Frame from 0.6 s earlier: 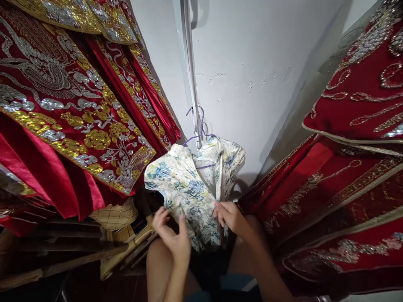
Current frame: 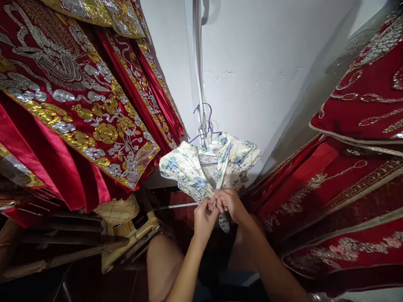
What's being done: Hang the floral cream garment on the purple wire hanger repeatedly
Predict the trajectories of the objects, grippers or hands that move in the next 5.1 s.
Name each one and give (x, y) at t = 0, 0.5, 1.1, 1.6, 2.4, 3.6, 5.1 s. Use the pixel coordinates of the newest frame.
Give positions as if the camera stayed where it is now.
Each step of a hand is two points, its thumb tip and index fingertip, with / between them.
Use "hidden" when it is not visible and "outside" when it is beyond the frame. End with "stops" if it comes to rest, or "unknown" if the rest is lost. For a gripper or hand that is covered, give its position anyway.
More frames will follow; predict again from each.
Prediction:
floral cream garment: (213, 174) (204, 176) (203, 175) (207, 184) (210, 238) (205, 201) hidden
left hand: (216, 208)/(213, 212) (209, 192)/(209, 192) (168, 147)/(170, 148) unknown
right hand: (214, 187)/(213, 201) (208, 150)/(204, 163) (213, 173)/(214, 186) (218, 191)/(219, 206) (202, 220)/(196, 209) (230, 156)/(240, 164) unknown

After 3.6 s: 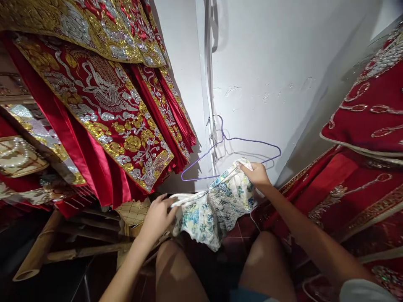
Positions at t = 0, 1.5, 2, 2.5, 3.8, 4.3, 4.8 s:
floral cream garment: (214, 208) hidden hidden (218, 196) hidden (209, 198) (205, 201)
purple wire hanger: (228, 154) (228, 154) (222, 152) (217, 150) hidden hidden (207, 156)

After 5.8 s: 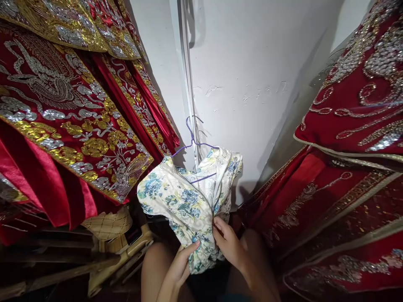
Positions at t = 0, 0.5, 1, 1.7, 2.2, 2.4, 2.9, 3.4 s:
floral cream garment: (194, 206) (197, 198) (198, 182) (196, 186) (196, 189) (202, 192) (206, 189) (197, 193)
purple wire hanger: (196, 159) (188, 154) stops
left hand: (200, 240)/(198, 226) (182, 231)/(175, 220) (201, 189)/(199, 191) (199, 215)/(199, 226) (197, 200)/(192, 216) (194, 172)/(188, 186) (202, 168)/(200, 174) (201, 178)/(195, 183)
right hand: (211, 227)/(214, 233) (199, 231)/(201, 239) (211, 227)/(210, 233) (198, 218)/(199, 223) (199, 222)/(201, 227) (204, 230)/(206, 235) (214, 213)/(214, 222) (197, 172)/(198, 179)

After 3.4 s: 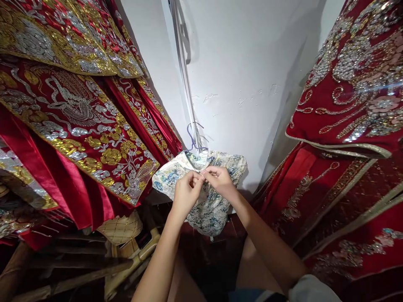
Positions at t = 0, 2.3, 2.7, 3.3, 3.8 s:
floral cream garment: (203, 191) (218, 255) (196, 234) (192, 220) (209, 204)
left hand: (205, 177)/(200, 183) (212, 227)/(215, 241) (172, 227)/(168, 222) (167, 220)/(156, 232) (172, 179)/(173, 188)

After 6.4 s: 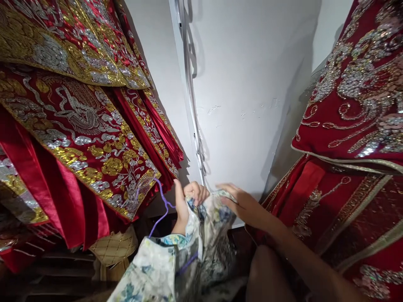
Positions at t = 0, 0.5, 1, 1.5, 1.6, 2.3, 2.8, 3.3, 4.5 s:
floral cream garment: (186, 256) (213, 224) (201, 212) (199, 212) (198, 213) (202, 208) (215, 194) (207, 198) (209, 198)
purple wire hanger: (169, 235) (223, 179) (198, 174) (204, 169) stops
left hand: (177, 178)/(193, 200) (174, 208)/(194, 206) (196, 238)/(189, 226) (207, 246)/(200, 231) (205, 246)/(197, 231) (186, 237)/(178, 236) (218, 243)/(220, 249) (214, 245)/(216, 251) (219, 248)/(219, 254)
right hand: (222, 201)/(214, 195) (269, 183)/(264, 191) (244, 170)/(241, 177) (216, 231)/(220, 244) (207, 230)/(214, 243) (222, 235)/(231, 246) (216, 235)/(223, 246) (217, 235)/(219, 234) (217, 228)/(215, 231)

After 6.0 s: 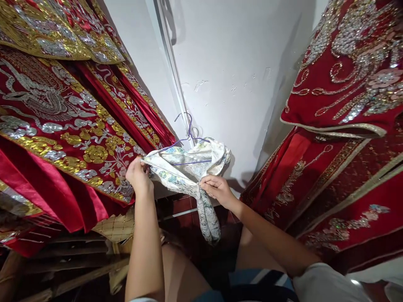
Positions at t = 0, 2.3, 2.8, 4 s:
floral cream garment: (195, 178) (202, 215) (193, 202) (197, 200)
left hand: (140, 156)/(141, 159) (187, 235)/(185, 240) (160, 215)/(166, 212) (156, 167)/(159, 164)
right hand: (201, 186)/(199, 187) (212, 181)/(207, 177) (208, 167)/(207, 169) (222, 172)/(222, 173)

